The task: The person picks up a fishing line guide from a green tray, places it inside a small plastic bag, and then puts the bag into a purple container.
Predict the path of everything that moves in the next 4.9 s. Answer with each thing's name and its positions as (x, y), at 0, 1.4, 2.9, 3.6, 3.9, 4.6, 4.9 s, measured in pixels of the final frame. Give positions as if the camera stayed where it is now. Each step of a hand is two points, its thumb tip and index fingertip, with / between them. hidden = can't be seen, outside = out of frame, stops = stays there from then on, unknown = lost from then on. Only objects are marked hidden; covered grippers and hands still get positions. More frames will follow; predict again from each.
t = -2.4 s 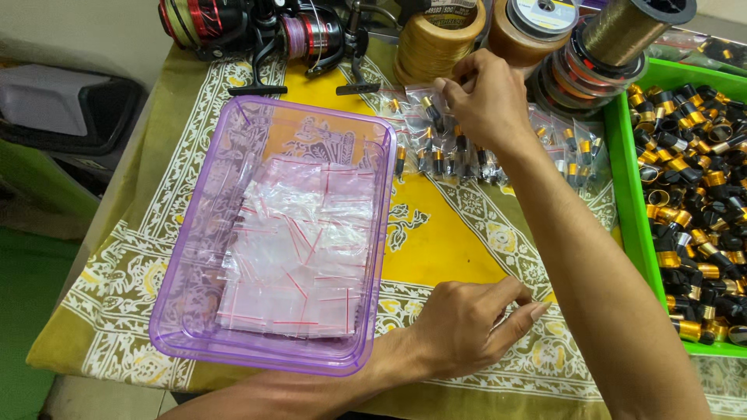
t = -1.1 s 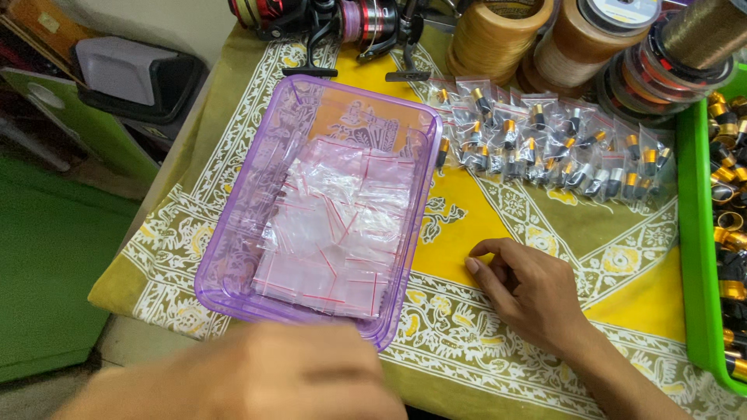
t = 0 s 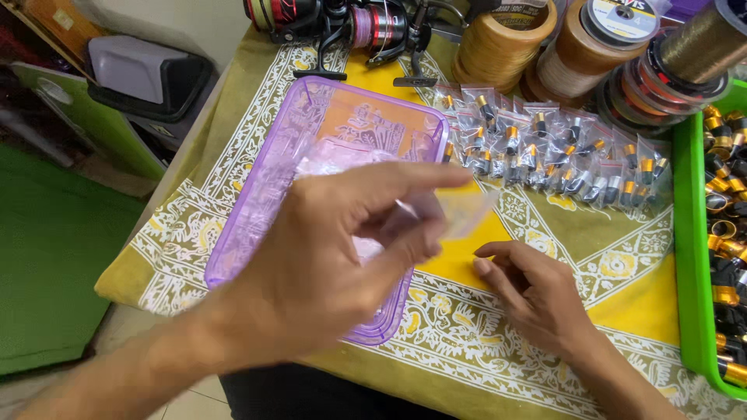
small clear zip bag with red seal: (455, 212) (566, 268) (571, 267) (564, 268) (568, 269) (581, 262) (577, 273)
left hand: (443, 233)/(468, 180) (566, 271)/(557, 294) (565, 269)/(564, 265) (554, 266)/(558, 267) (562, 264)/(567, 253) (578, 305)/(583, 253) (579, 293)/(582, 252)
right hand: (479, 269)/(478, 260) (586, 266)/(574, 251) (575, 269)/(585, 267) (580, 275)/(579, 281) (564, 289)/(563, 262) (588, 272)/(548, 263) (581, 292)/(552, 278)

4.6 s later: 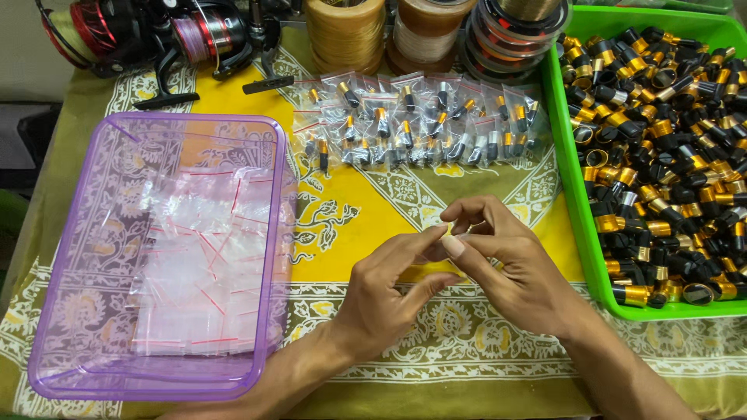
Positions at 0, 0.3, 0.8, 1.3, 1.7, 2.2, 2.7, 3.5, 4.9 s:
small clear zip bag with red seal: (447, 237) (444, 249) (465, 268) (445, 252) (450, 252) (451, 257) (455, 257) (443, 244) (443, 262)
black and gold fishing line guide: hidden hidden hidden hidden hidden (726, 253) (528, 244) (437, 248) (438, 268)
left hand: (455, 281)/(445, 227) (450, 269)/(446, 226) (467, 284)/(465, 251) (454, 270)/(446, 233) (458, 273)/(452, 237) (460, 274)/(452, 236) (462, 276)/(455, 238) (448, 261)/(437, 231) (434, 252)/(435, 254)
right hand: (452, 246)/(422, 244) (444, 271)/(427, 260) (474, 303)/(458, 277) outside/(742, 228) (726, 280)/(723, 258) (731, 263)/(727, 244) (533, 257)/(529, 233) (451, 252)/(451, 238) (459, 262)/(459, 263)

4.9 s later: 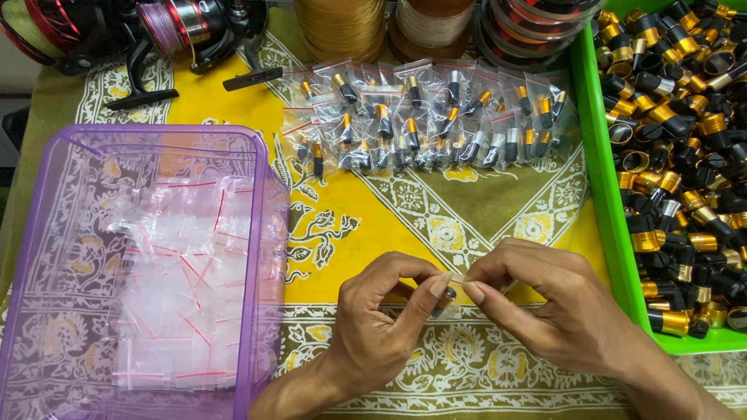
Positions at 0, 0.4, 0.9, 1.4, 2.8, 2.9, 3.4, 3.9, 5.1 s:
small clear zip bag with red seal: (451, 292) (450, 303) (447, 314) (440, 311) (454, 231) (453, 210) (410, 88) (368, 84) (371, 76)
black and gold fishing line guide: (445, 299) (448, 312) (445, 320) (436, 317) (457, 238) (455, 217) (415, 95) (370, 90) (372, 81)
left hand: (440, 284)/(441, 282) (443, 289)/(451, 292) (439, 288)/(441, 291) (423, 286)/(432, 284) (465, 346)/(440, 357) (461, 336)/(438, 349) (456, 320)/(439, 331) (452, 316)/(435, 330) (442, 352)/(408, 360)
right hand: (469, 292)/(469, 291) (461, 293)/(461, 293) (456, 296)/(457, 294) (462, 293)/(470, 298) (465, 225)/(460, 216) (460, 195)/(455, 185) (415, 49)/(406, 46) (363, 45)/(366, 45) (425, 252)/(434, 247)

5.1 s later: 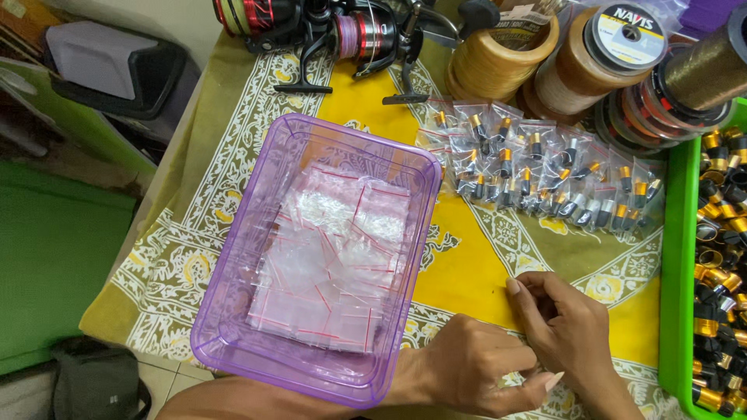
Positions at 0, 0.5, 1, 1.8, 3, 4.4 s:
small clear zip bag with red seal: hidden hidden hidden (337, 237) (580, 316) (569, 295)
left hand: (550, 379)/(509, 376) (556, 388)/(510, 384) (446, 419)/outside (298, 243)/(314, 251) (585, 325)/(581, 320) (573, 286)/(566, 289)
right hand: (514, 287)/(519, 284) (513, 288)/(518, 287) (511, 290)/(515, 287) (510, 295)/(514, 289) (625, 308)/(568, 286) (575, 287)/(568, 309)

